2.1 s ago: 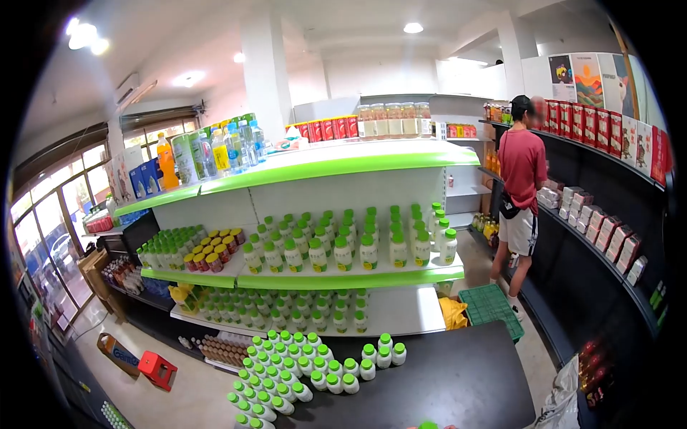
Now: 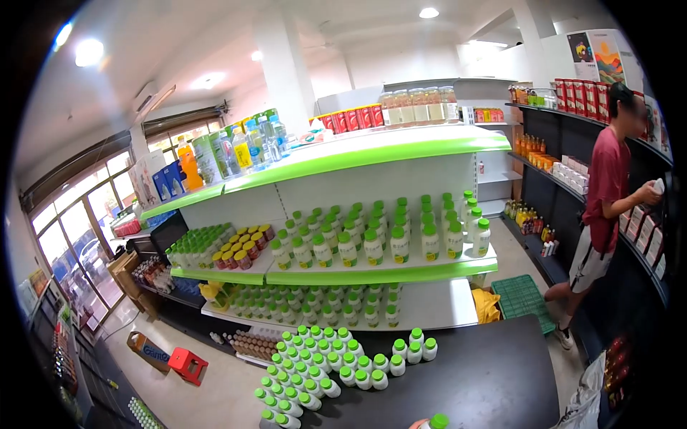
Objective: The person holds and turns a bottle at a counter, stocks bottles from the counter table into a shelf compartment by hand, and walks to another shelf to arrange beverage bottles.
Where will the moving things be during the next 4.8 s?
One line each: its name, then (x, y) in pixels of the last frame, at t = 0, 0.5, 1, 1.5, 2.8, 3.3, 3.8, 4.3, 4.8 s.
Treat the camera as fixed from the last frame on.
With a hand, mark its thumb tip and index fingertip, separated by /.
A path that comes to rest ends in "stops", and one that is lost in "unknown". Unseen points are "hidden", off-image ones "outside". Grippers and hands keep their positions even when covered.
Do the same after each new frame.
white bottle with green cap: (436, 425) (425, 422) (413, 417) (413, 422) (410, 426) (413, 414) (412, 417) (411, 420) (407, 421)
left hand: outside/(426, 420) outside/(419, 415) (421, 428)/(411, 412) outside/(411, 415) outside/(404, 415) outside/(412, 416) unknown
right hand: outside (431, 420)/(425, 418) (412, 422)/(407, 414) (414, 424)/(409, 421) (409, 426)/(403, 419) (402, 422)/(393, 415) unknown

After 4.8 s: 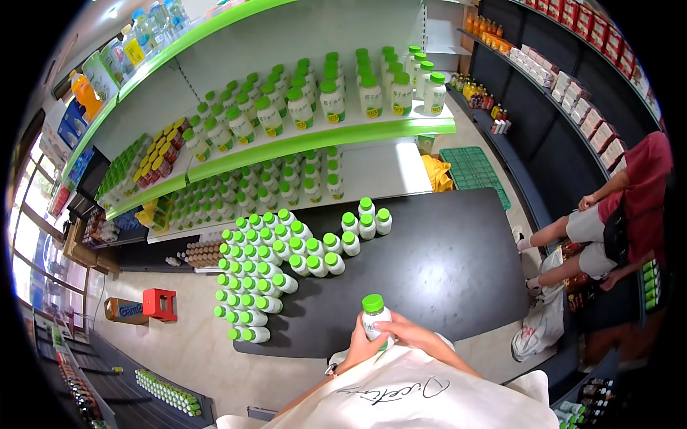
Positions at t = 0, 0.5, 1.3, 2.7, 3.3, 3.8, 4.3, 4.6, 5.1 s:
white bottle with green cap: (377, 321) (379, 321) (380, 321) (398, 303) (400, 305) stops
left hand: (387, 332)/(371, 309) (388, 335)/(374, 309) (390, 332)/(375, 311) (392, 331)/(382, 306) (389, 328)/(386, 313) (386, 331)/(386, 319) (384, 329)/(384, 320) (386, 327)/(387, 318) (390, 329)/(390, 318)
right hand: (374, 324)/(367, 313) (375, 328)/(368, 314) (381, 316)/(370, 313) (407, 295)/(383, 306) (405, 296)/(391, 304) (401, 300)/(392, 304) (400, 299)/(391, 305) (403, 297)/(392, 303) (407, 299)/(396, 307)

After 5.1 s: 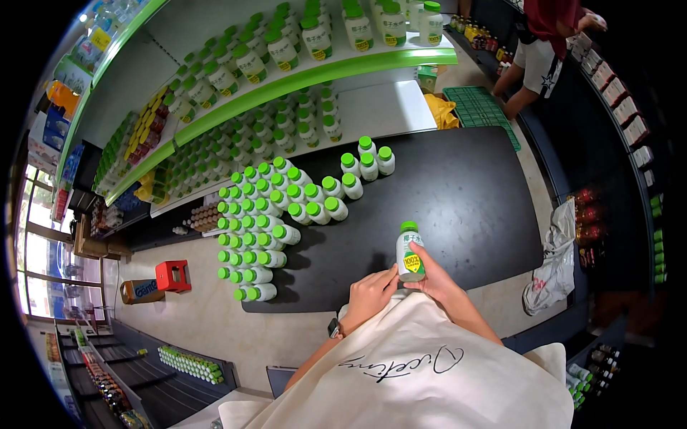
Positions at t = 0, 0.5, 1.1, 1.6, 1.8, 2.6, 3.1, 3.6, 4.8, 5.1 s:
white bottle with green cap: (410, 252) (404, 250) (406, 258) (354, 192) (349, 136) (352, 83) hidden hidden (355, 83) (355, 83)
white bottle with green cap: (367, 147) (367, 147) (367, 147) (367, 147) (367, 147) (367, 147) (367, 147) (371, 148) (348, 95) (349, 95)
left hand: (396, 280)/(396, 267) (390, 281)/(391, 269) (389, 278)/(389, 268) (346, 192)/(343, 177) (346, 136)/(344, 124) (351, 78)/(346, 72) (346, 79)/(341, 72) (368, 141)/(376, 129) (349, 92)/(350, 85) (358, 94)/(354, 81)
right hand: (413, 244)/(402, 254) (405, 243)/(397, 249) (404, 258)/(401, 256) (351, 213)/(352, 195) (349, 155)/(346, 139) (354, 135)/(352, 133) (348, 133)/(351, 132) (374, 142)/(367, 144) (355, 103)/(354, 100) (380, 101)/(374, 98)

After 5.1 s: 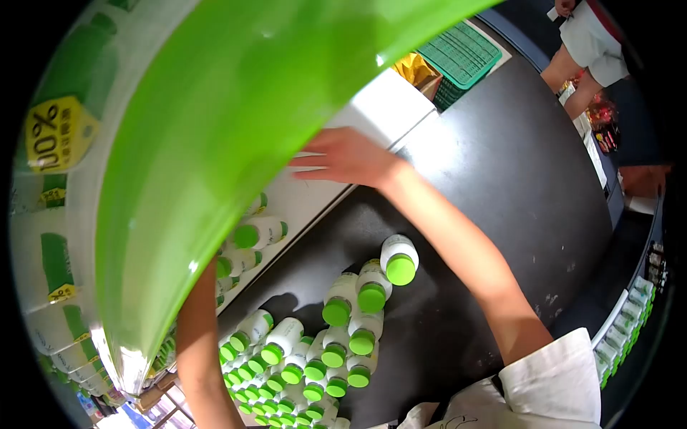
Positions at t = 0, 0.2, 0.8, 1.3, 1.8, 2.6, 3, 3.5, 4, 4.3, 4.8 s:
white bottle with green cap: (399, 260) (399, 260) (292, 192) (273, 174) (271, 174) (271, 174) (271, 174) (270, 173) (265, 171) (268, 170) (262, 167)
white bottle with green cap: (340, 300) (340, 300) (340, 300) (340, 300) (340, 300) (288, 212) (289, 202) stops
left hand: (255, 150)/(229, 126) (386, 253)/(379, 216) (294, 183)/(267, 180) (277, 174)/(259, 165) (336, 293)/(303, 241) (295, 218)/(281, 202) (295, 198)/(277, 190) (266, 177)/(247, 166) (263, 175)/(251, 161) (266, 175)/(251, 152) (432, 386)/(437, 374)
right hand: (310, 142)/(292, 137) (433, 199)/(418, 187) (337, 207)/(323, 198) (298, 192)/(290, 185) (374, 202)/(355, 191) (330, 210)/(309, 205) (325, 202)/(310, 198) stops

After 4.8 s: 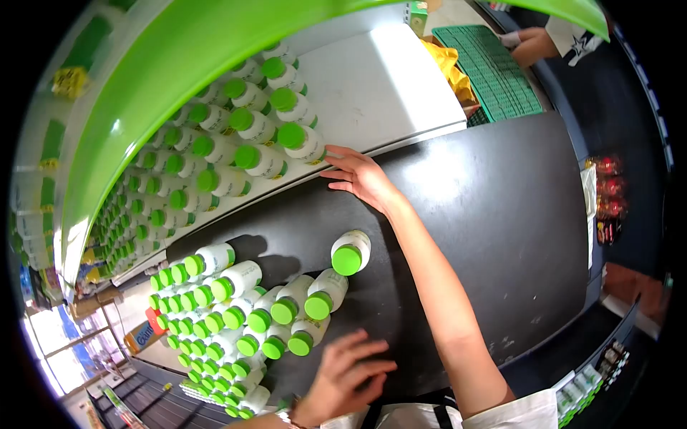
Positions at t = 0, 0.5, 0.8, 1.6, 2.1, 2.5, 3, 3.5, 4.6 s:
left hand: (377, 374)/(388, 361) (315, 406)/(310, 404) (308, 398)/(320, 394) (307, 406)/(318, 395) stops
right hand: (339, 159)/(328, 149) (464, 255)/(463, 243) (502, 318)/(519, 310) (505, 314)/(522, 309) (505, 312)/(522, 307) unknown

